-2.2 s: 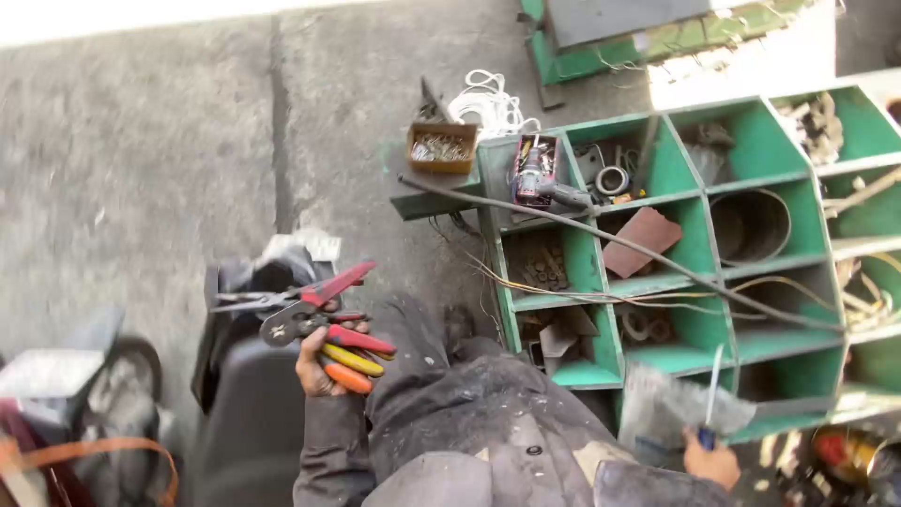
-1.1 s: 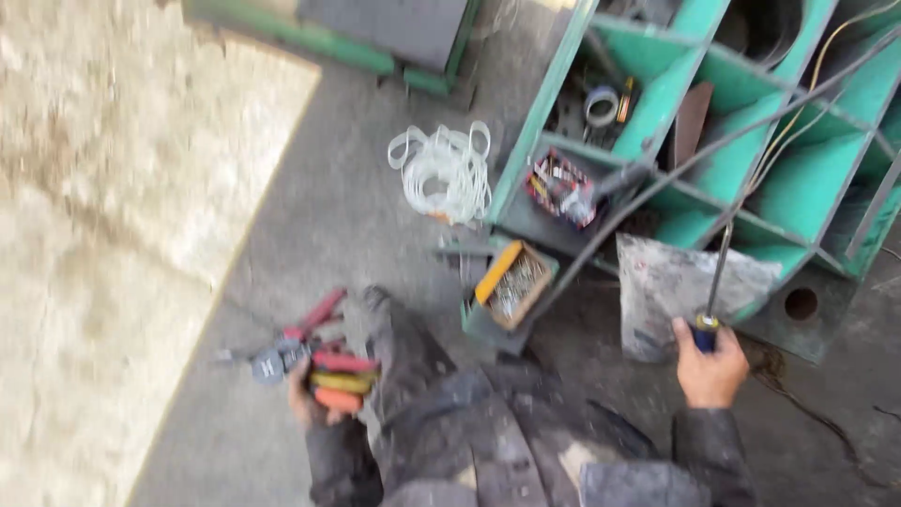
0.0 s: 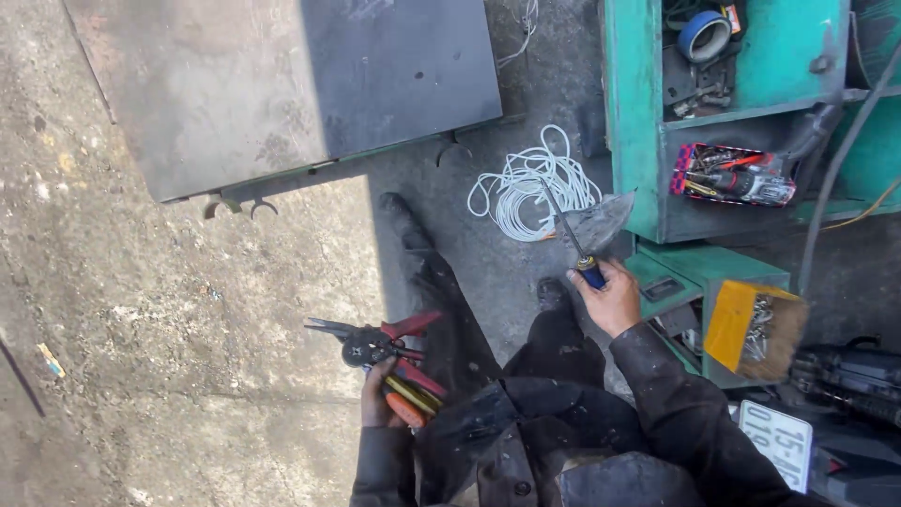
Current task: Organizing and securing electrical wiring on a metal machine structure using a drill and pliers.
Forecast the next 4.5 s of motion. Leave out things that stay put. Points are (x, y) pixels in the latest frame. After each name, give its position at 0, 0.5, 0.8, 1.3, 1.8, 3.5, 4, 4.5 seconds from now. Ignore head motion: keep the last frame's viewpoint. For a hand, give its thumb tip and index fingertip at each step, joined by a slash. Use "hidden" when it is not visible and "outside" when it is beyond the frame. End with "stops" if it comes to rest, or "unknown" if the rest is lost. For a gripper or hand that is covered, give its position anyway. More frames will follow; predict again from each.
bunch of pliers with red, yellow and orange handles: (383, 355) (297, 168) (322, 103) (362, 54) stops
blue-handled screwdriver: (577, 248) (426, 64) (423, 69) (416, 68) stops
dirty grey plastic bag: (594, 225) (387, 58) (371, 12) stops
long beige insulated wire: hidden hidden hidden hidden (509, 62) (509, 62) (537, 68) (509, 43)
left hand: (386, 360)/(395, 347) (301, 171)/(309, 159) (324, 107)/(329, 94) (355, 61)/(344, 44) (450, 237)/(464, 219) unknown
right hand: (571, 273)/(583, 265) (401, 74)/(411, 80) (409, 72)/(423, 69) (412, 153)/(415, 154) (487, 214)/(476, 204) (555, 11)/(555, 14) (547, 3)/(545, 5) outside

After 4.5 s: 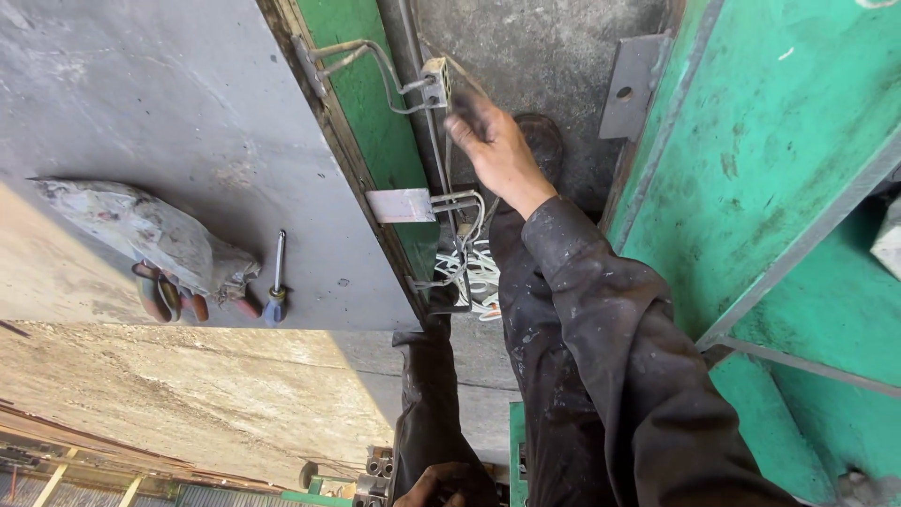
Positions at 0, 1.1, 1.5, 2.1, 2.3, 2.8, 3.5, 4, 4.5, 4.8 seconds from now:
long beige insulated wire: (472, 85) (465, 21) (456, 20) (460, 12) (456, 10) (452, 8) (444, 21) outside outside outside
left hand: (461, 490)/(459, 466) (424, 432)/(429, 408) (420, 399)/(427, 379) (449, 386)/(453, 366) (453, 386)/(456, 367) (459, 388)/(463, 366) (456, 379)/(462, 359) (447, 387)/(452, 366) (445, 390)/(449, 367) (440, 390)/(443, 365)
right hand: (453, 119)/(451, 92) outside outside/(487, 3) outside outside outside (466, 20)/outside (442, 3)/outside (439, 7)/outside outside

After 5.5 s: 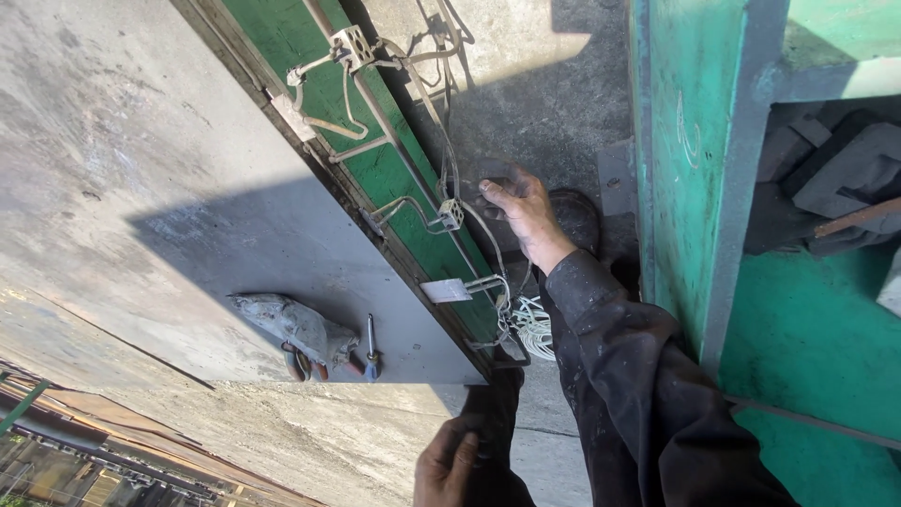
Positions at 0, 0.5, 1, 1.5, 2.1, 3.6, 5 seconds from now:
left hand: (472, 437)/(481, 422) outside/(176, 468) (275, 219)/(267, 187) (385, 77)/(363, 42) (351, 69)/(334, 41) outside outside
right hand: (483, 188)/(481, 166) (509, 330)/(502, 311) (499, 354)/(494, 328) (567, 365)/(576, 333) (557, 345)/(573, 308) (561, 320)/(570, 285) (575, 309)/(586, 279)

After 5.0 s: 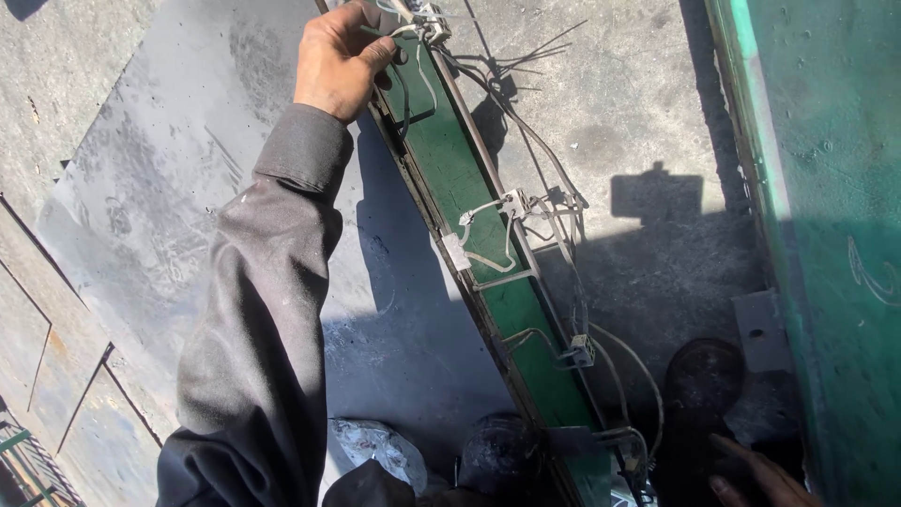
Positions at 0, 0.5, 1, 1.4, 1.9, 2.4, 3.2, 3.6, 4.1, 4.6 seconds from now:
short white wire with terminal lug: (400, 73) (391, 66) (363, 72) (334, 85) (342, 85) (365, 91) (374, 91) (363, 95) (373, 92) (370, 100)
left hand: (390, 40)/(391, 28) (382, 35)/(379, 20) (353, 15)/(357, 16) (320, 22)/(333, 36) (343, 23)/(346, 49) (361, 23)/(366, 43) (360, 33)/(365, 41) (369, 27)/(370, 20) (387, 43)/(398, 18) (390, 39)/(402, 27)
right hand: (714, 475)/(721, 436) (728, 464)/(735, 428) (738, 452)/(749, 423) (734, 451)/(743, 418) (730, 451)/(740, 420) (724, 459)/(733, 421) (721, 461)/(736, 426) stops

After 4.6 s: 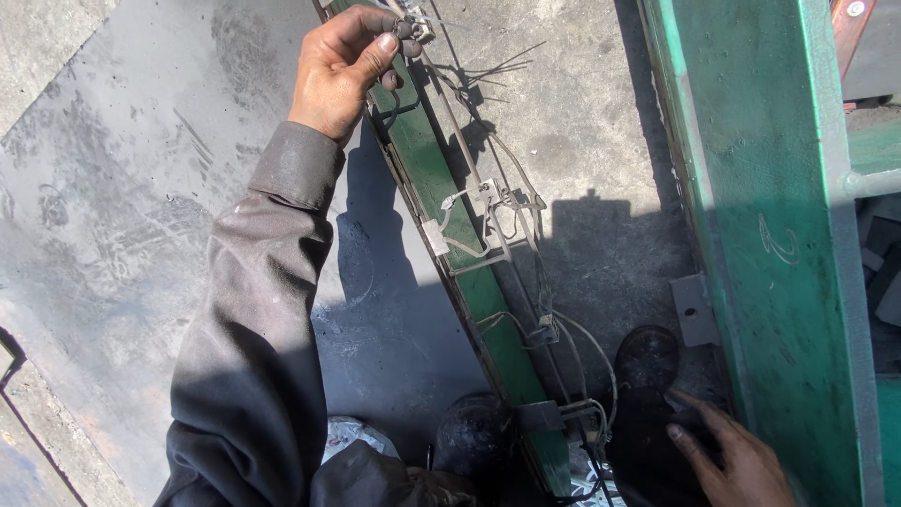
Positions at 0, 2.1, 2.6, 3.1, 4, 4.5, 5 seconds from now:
cordless drill with red trim: hidden outside hidden hidden (530, 64) (586, 10) outside
short white wire with terminal lug: (390, 85) hidden hidden (376, 52) stops
right hand: (674, 429)/(683, 400) outside unknown

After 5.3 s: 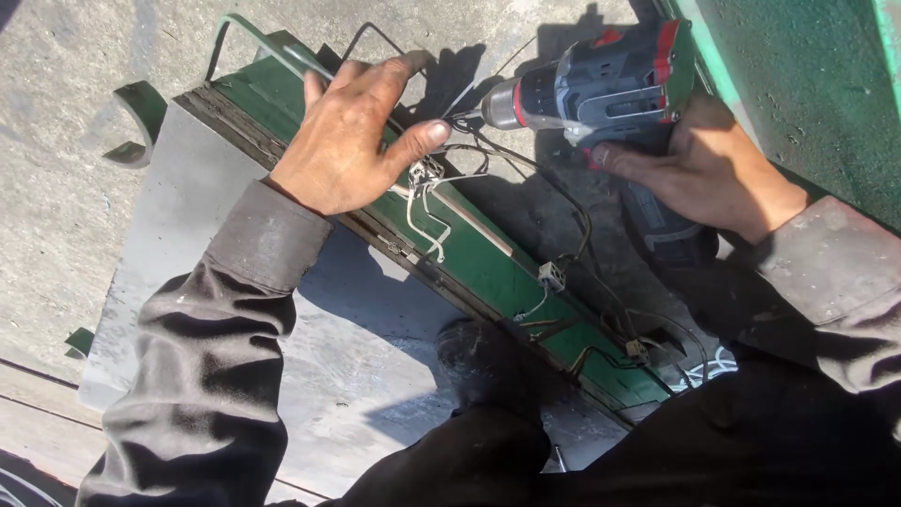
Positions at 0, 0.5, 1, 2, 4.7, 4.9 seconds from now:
cordless drill with red trim: (617, 92) (589, 60) (539, 52) hidden hidden hidden
left hand: (433, 121)/(414, 63) (491, 123)/(492, 118) (470, 114)/(479, 101) (407, 204)/(400, 191) (350, 230)/(356, 213) (350, 236)/(351, 214)
right hand: (611, 157)/(600, 129) (591, 133)/(612, 74) (557, 108)/(586, 77) unknown

